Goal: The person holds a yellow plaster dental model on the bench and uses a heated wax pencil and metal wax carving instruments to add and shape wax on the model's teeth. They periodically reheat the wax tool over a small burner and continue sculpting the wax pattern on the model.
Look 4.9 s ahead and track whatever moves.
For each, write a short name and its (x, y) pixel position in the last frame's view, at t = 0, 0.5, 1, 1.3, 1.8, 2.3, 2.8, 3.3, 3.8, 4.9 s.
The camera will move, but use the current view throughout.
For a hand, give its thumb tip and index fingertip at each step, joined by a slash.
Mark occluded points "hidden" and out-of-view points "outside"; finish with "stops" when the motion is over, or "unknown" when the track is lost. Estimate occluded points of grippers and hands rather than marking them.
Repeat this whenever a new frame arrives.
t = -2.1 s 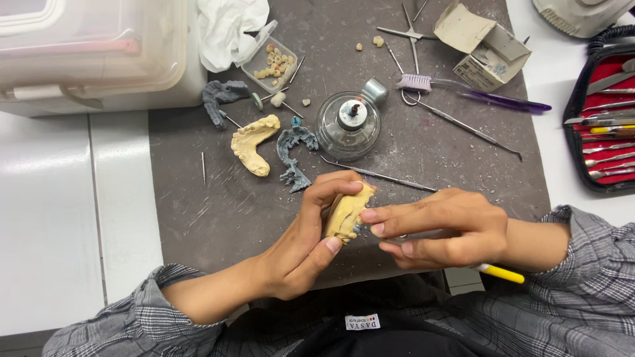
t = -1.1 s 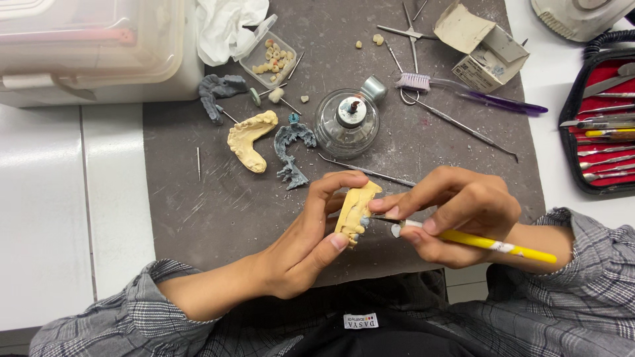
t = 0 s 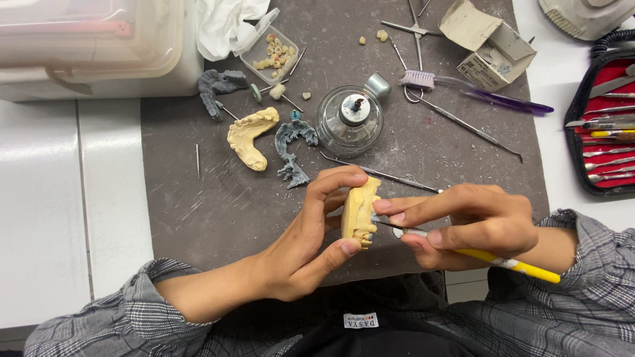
yellow plaster dental model with blue wax teeth: (360, 212) (367, 177) (371, 160) (378, 155) (388, 150) (390, 154) (390, 152) (393, 155) (393, 150) (377, 166)
yellow-handled craft knife: (468, 252) (483, 212) (493, 198) (501, 191) (513, 182) (515, 185) (513, 184) (526, 189) (528, 188) (497, 209)
left hand: (355, 247)/(356, 178) (361, 210)/(370, 142) (368, 192)/(374, 128) (375, 186)/(383, 123) (385, 180)/(393, 118) (388, 183)/(395, 122) (384, 179)/(393, 123) (387, 192)/(394, 126) (391, 190)/(398, 122) (397, 200)/(366, 162)
right hand: (410, 244)/(431, 235) (418, 208)/(446, 193) (424, 194)/(454, 177) (430, 190)/(459, 172) (438, 180)/(471, 161) (442, 185)/(475, 164) (440, 183)/(469, 163) (454, 187)/(481, 170) (452, 186)/(487, 169) (437, 204)/(454, 190)

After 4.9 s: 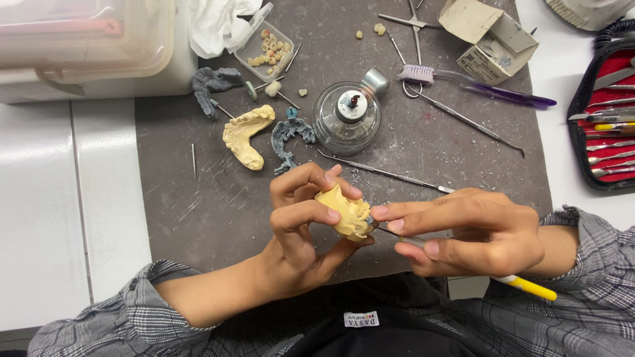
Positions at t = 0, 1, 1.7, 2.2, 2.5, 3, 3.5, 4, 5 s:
yellow plaster dental model with blue wax teeth: (346, 211) (346, 205) (366, 211) (368, 220) (367, 220) (365, 217) (365, 218) (371, 213) (375, 216)
yellow-handled craft knife: (468, 264) (464, 254) (493, 246) (494, 248) (493, 247) (493, 242) (493, 244) (511, 241) (508, 243)
left hand: (370, 242)/(331, 213) (366, 229)/(333, 210) (370, 256)/(349, 191) (367, 262)/(361, 190) (366, 262)/(359, 191) (366, 260)/(358, 188) (364, 262)/(357, 191) (373, 258)/(370, 183) (373, 262)/(367, 186)
right hand: (409, 251)/(423, 243) (411, 238)/(421, 232) (438, 242)/(464, 222) (435, 252)/(458, 229) (431, 247)/(451, 226) (428, 241)/(452, 221) (429, 246)/(451, 224) (446, 239)/(470, 222) (442, 242)/(467, 223)

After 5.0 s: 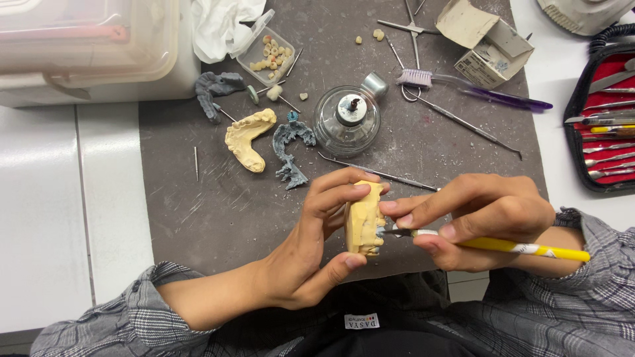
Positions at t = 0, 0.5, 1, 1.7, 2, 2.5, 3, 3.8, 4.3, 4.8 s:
yellow plaster dental model with blue wax teeth: (364, 219) (370, 218) (373, 214) (351, 194) (348, 179) (325, 172) (314, 190) (316, 195) (316, 200) (309, 203)
yellow-handled craft knife: (486, 244) (492, 244) (495, 238) (497, 152) (481, 138) (435, 114) (421, 107) (386, 133) (341, 113) (341, 113)
double-ended steel wax carver: (389, 177) (389, 177) (389, 177) (389, 177) (389, 177) (389, 177) (389, 177) (389, 177) (389, 177) (386, 158)
left hand: (363, 263)/(357, 191) (359, 256)/(359, 187) (358, 245)/(365, 175) (315, 160)/(373, 161) (338, 184)/(375, 152) (338, 211)/(343, 149) (320, 220)/(322, 173) (310, 235)/(323, 172) (316, 188)/(311, 180) (307, 176)/(303, 168)
right hand: (427, 244)/(448, 225) (433, 248)/(449, 226) (435, 245)/(455, 220) (439, 168)/(452, 141) (415, 164)/(430, 147) (394, 133)/(404, 113) (384, 164)/(389, 141) (386, 189)/(374, 173) (385, 168)/(391, 138) (377, 165)/(380, 153)

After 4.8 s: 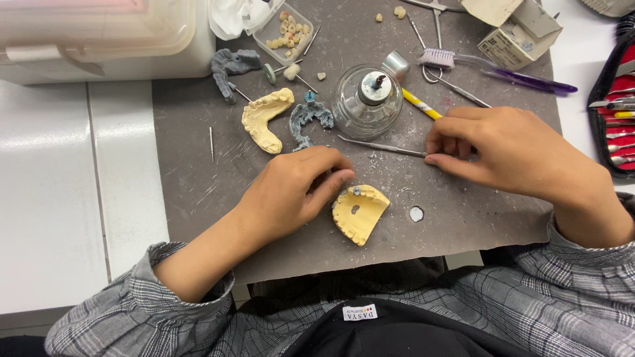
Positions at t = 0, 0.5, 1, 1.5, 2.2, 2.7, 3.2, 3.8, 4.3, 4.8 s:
double-ended steel wax carver: (409, 152) (469, 147) (446, 183) (478, 142) (462, 133) (467, 132) (468, 134) (472, 135) (479, 217) (475, 219)
left hand: (350, 180)/(344, 170) (350, 188)/(356, 157) (353, 195)/(338, 187) (340, 195)/(350, 188) (333, 203)/(349, 188) (346, 261)/(354, 184) (355, 250)/(352, 174) (350, 246)/(352, 173) (360, 243)/(341, 180) (363, 244)/(341, 182)
right hand: (432, 166)/(435, 151) (473, 152)/(479, 136) (406, 191)/(428, 179) (453, 114)/(479, 113) (430, 123)/(458, 109) (434, 121)/(459, 105) (433, 126)/(459, 109) (436, 123)/(461, 108) (406, 203)/(420, 200) (401, 205)/(419, 202)

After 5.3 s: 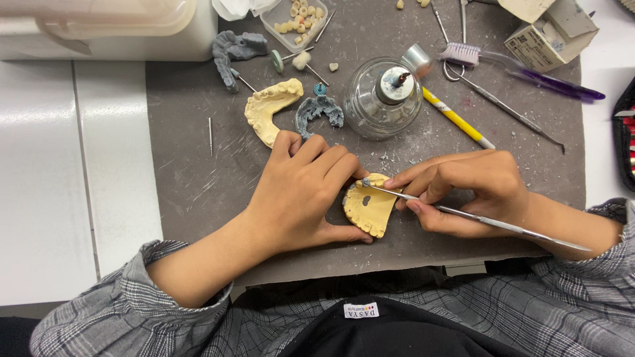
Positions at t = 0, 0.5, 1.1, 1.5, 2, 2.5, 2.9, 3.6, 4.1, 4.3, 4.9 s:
double-ended steel wax carver: (476, 217) (475, 218) (478, 217) (477, 218) (476, 219) (475, 219) (476, 220) (475, 217) (497, 167) (491, 147) (479, 143)
left hand: (371, 244)/(352, 179) (371, 245)/(350, 180) (371, 242)/(350, 177) (371, 245)/(351, 179) (371, 246)/(351, 181) (370, 246)/(351, 181) (370, 246)/(351, 182) (370, 246)/(350, 180) (377, 251)/(359, 168) (385, 314)/(384, 296) (340, 311)/(360, 321)
right hand: (414, 206)/(431, 204) (411, 206)/(431, 205) (413, 205)/(431, 204) (412, 205)/(430, 205) (412, 205)/(432, 207) (412, 206)/(430, 208) (413, 207)/(430, 207) (411, 206)/(429, 206) (461, 148)/(490, 132) (463, 131)/(494, 109) (449, 128)/(478, 106)

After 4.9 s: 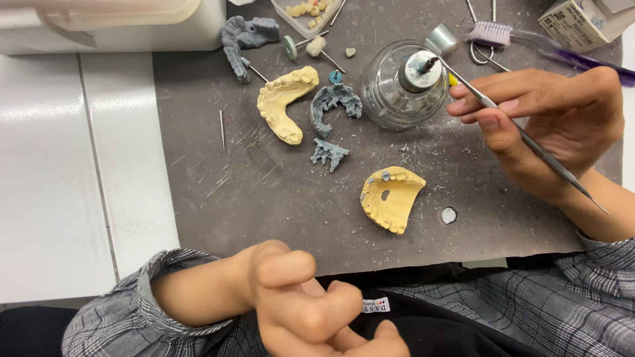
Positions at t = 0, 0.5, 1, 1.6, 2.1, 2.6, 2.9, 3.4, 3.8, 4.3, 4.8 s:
double-ended steel wax carver: (521, 131) (517, 141) (536, 181) (514, 221) stops
left hand: (369, 314)/(391, 324) (375, 316)/(383, 330) (395, 257)/(387, 160) (390, 244)/(384, 172) stops
right hand: (486, 114)/(522, 89) (481, 120)/(511, 95) (484, 153)/(511, 144) (438, 206)/(456, 206) stops

